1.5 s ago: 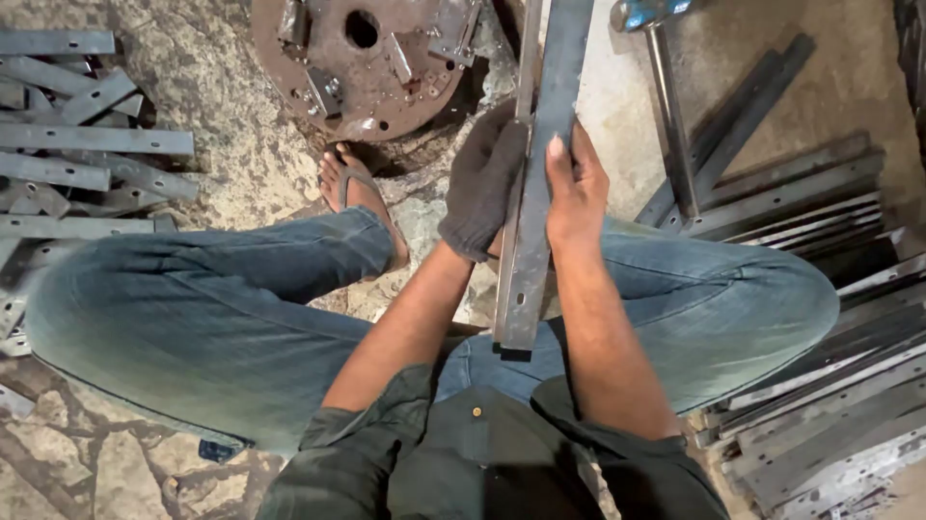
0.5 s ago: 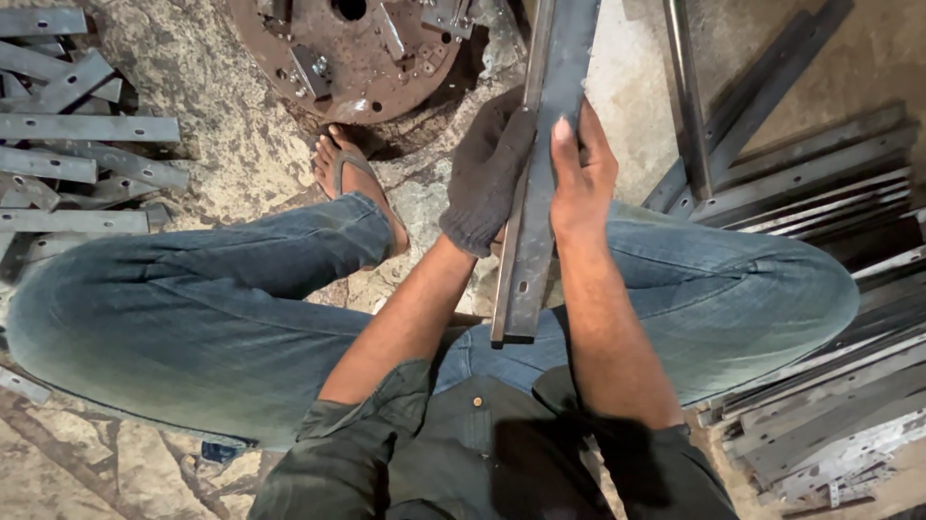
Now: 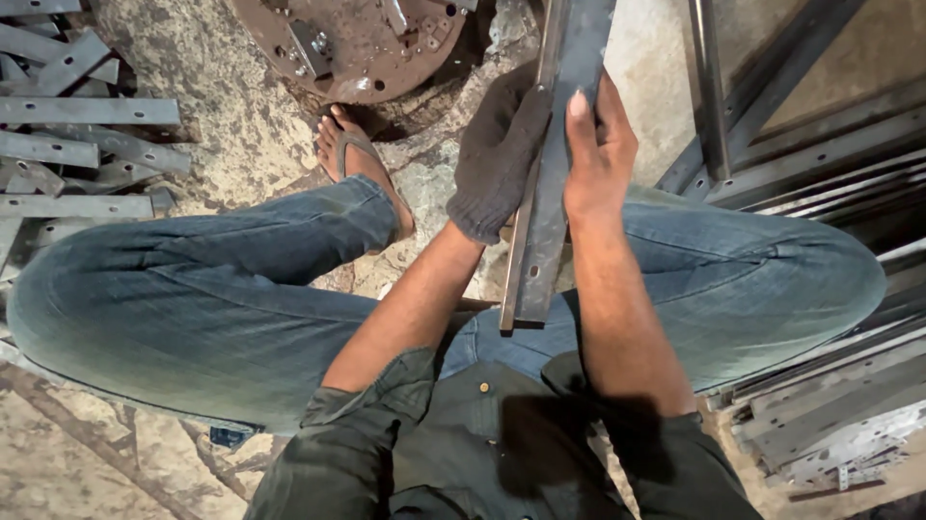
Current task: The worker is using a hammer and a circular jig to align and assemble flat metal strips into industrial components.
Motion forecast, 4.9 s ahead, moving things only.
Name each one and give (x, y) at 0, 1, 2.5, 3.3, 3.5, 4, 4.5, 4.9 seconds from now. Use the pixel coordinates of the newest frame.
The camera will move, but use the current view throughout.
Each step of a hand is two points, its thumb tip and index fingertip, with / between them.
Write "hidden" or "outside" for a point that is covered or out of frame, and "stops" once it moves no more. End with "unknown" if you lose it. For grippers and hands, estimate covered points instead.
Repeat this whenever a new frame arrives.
left hand: (538, 97)/(544, 68) (537, 105)/(537, 68) (548, 106)/(551, 69) stops

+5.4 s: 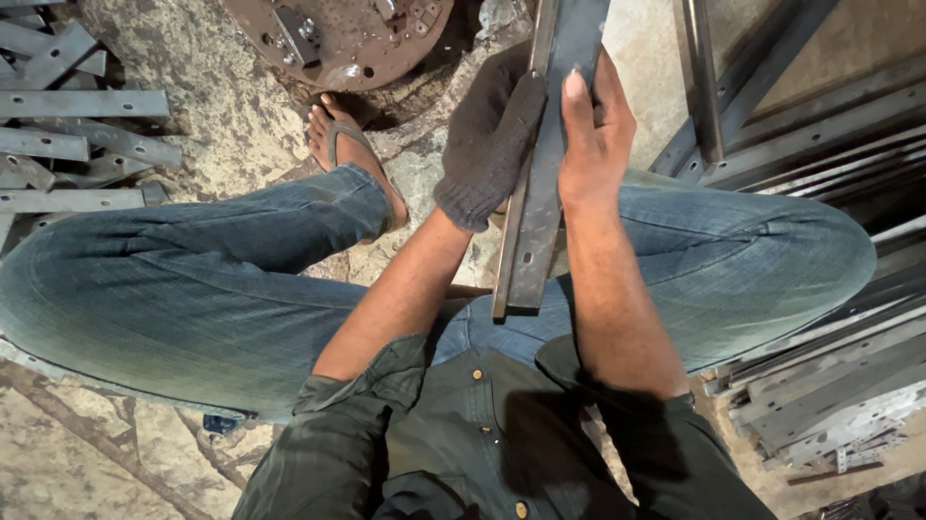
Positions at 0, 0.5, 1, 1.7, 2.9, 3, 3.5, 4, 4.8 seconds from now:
narrow steel bar: (528, 130) (526, 134) (510, 122) (515, 130) (517, 140) (519, 140) (523, 139) (525, 131) (535, 118)
left hand: (535, 89)/(537, 49) (533, 79)/(537, 43) (505, 66)/(511, 29) (516, 75)/(523, 37) (526, 77)/(528, 61) (524, 79)/(531, 60) (523, 80)/(523, 41) (527, 77)/(528, 43) (540, 88)/(537, 54)
right hand: (574, 85)/(585, 35) (609, 87)/(579, 62) (570, 88)/(592, 36) (554, 97)/(580, 40) (558, 89)/(588, 40) (562, 87)/(588, 39) (562, 95)/(595, 33) (567, 94)/(601, 35) (572, 90)/(620, 26)

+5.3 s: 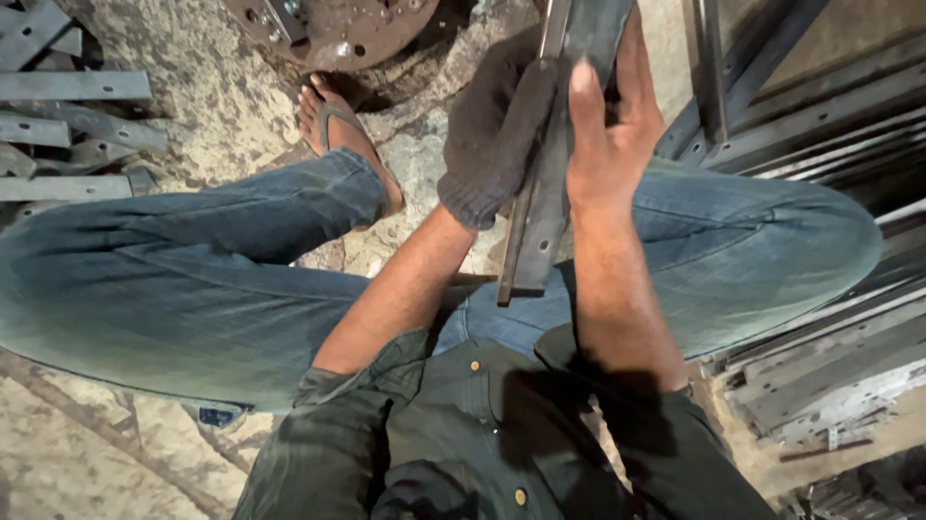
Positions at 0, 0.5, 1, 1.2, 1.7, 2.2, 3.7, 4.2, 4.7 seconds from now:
narrow steel bar: (540, 120) (533, 125) (531, 128) (533, 127) (535, 127) (531, 124) stops
left hand: (542, 70)/(541, 35) (545, 64)/(542, 44) (538, 63)/(540, 36) (545, 63)/(543, 36) (547, 74)/(533, 48) (539, 57)/(536, 38) (523, 57)/(529, 23) (533, 63)/(538, 45) (533, 66)/(530, 47)
right hand: (583, 76)/(627, 11) (577, 73)/(618, 22) (573, 76)/(610, 21) (577, 73)/(611, 22) (581, 68)/(608, 21) (576, 70)/(602, 21) (569, 76)/(594, 23) (577, 75)/(604, 26) (574, 73)/(606, 26)

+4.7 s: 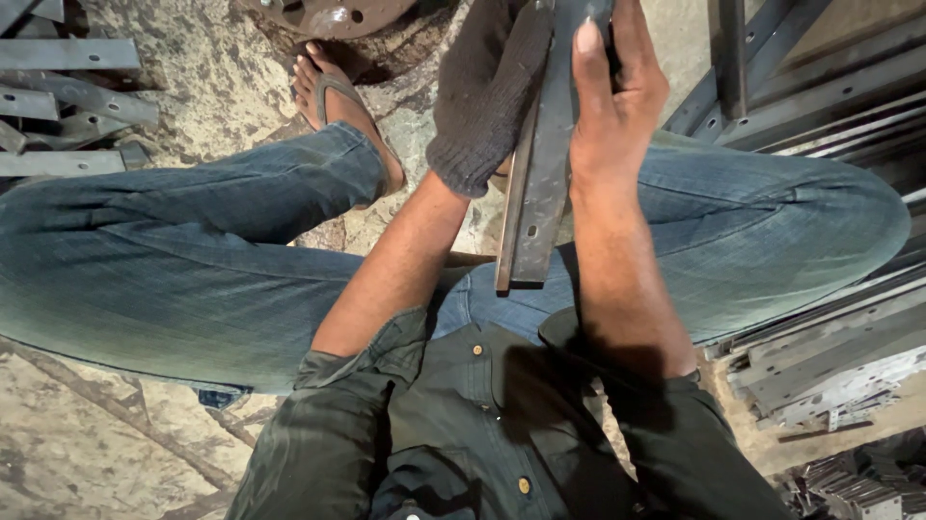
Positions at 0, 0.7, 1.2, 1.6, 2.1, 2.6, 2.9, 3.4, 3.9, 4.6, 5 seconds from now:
left hand: (540, 29)/(537, 9) (546, 28)/(546, 6) (542, 38)/(531, 33) (540, 37)/(539, 24) (547, 42)/(535, 22) (547, 38)/(536, 22) (543, 36)/(532, 28) (542, 38)/(532, 29) (542, 44)/(536, 31) stops
right hand: (584, 37)/outside (589, 38)/outside (588, 27)/outside (588, 31)/outside (587, 32)/outside (589, 29)/outside (588, 24)/(584, 14) (592, 29)/(585, 57) (588, 27)/(582, 41) stops

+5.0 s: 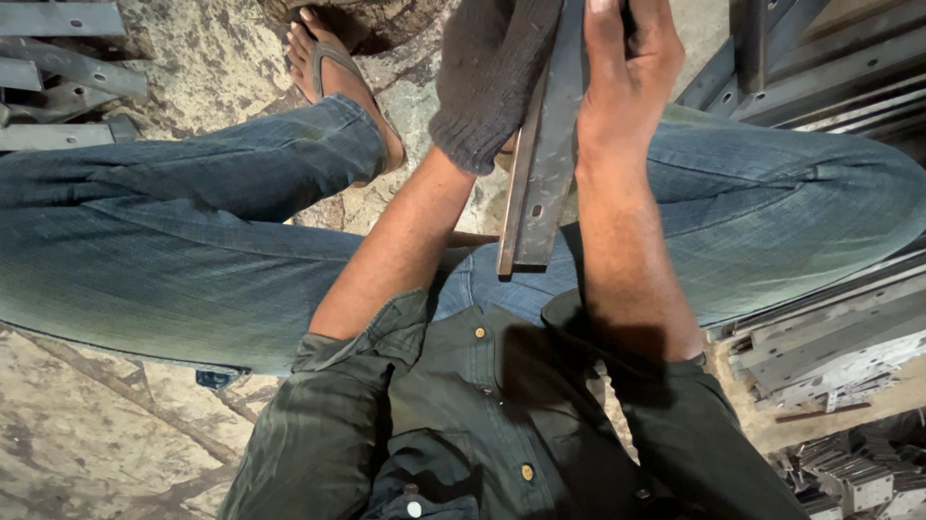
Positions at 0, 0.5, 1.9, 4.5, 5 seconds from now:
flat metal strip with holes: (567, 64) (568, 63) (567, 83) hidden hidden
narrow steel bar: (537, 78) (538, 78) (539, 96) (335, 121) (335, 121)
blue-headed hammer with steel handle: (750, 4) (750, 4) (750, 4) outside outside
left hand: (550, 6)/(547, 2) (554, 11)/(551, 10) (540, 59)/(542, 35) unknown
right hand: outside/(593, 18) outside/(591, 14) (599, 26)/(608, 43) outside (379, 24)/(397, 30)

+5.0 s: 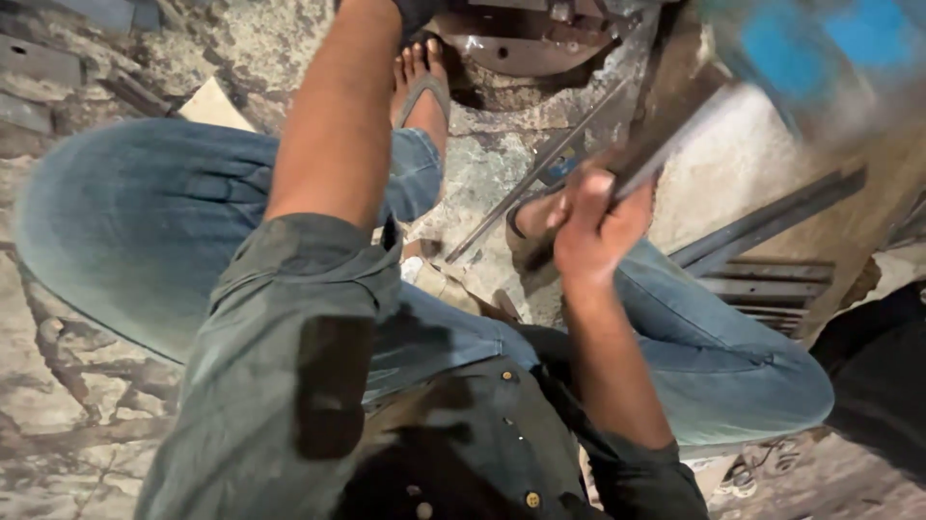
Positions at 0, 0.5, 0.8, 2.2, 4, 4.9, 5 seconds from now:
flat metal strip with holes: hidden (480, 12) hidden hidden hidden (691, 181) (745, 145)
blue-headed hammer with steel handle: (680, 130) (569, 122) (612, 124) (543, 123) (765, 126) (852, 199) (852, 199)
right hand: (592, 170)/(586, 169) (535, 163)/(535, 167) (576, 160)/(561, 139) (524, 130)/(529, 144) (753, 111)/(752, 119) (693, 124)/(726, 99) (727, 129)/(753, 119)

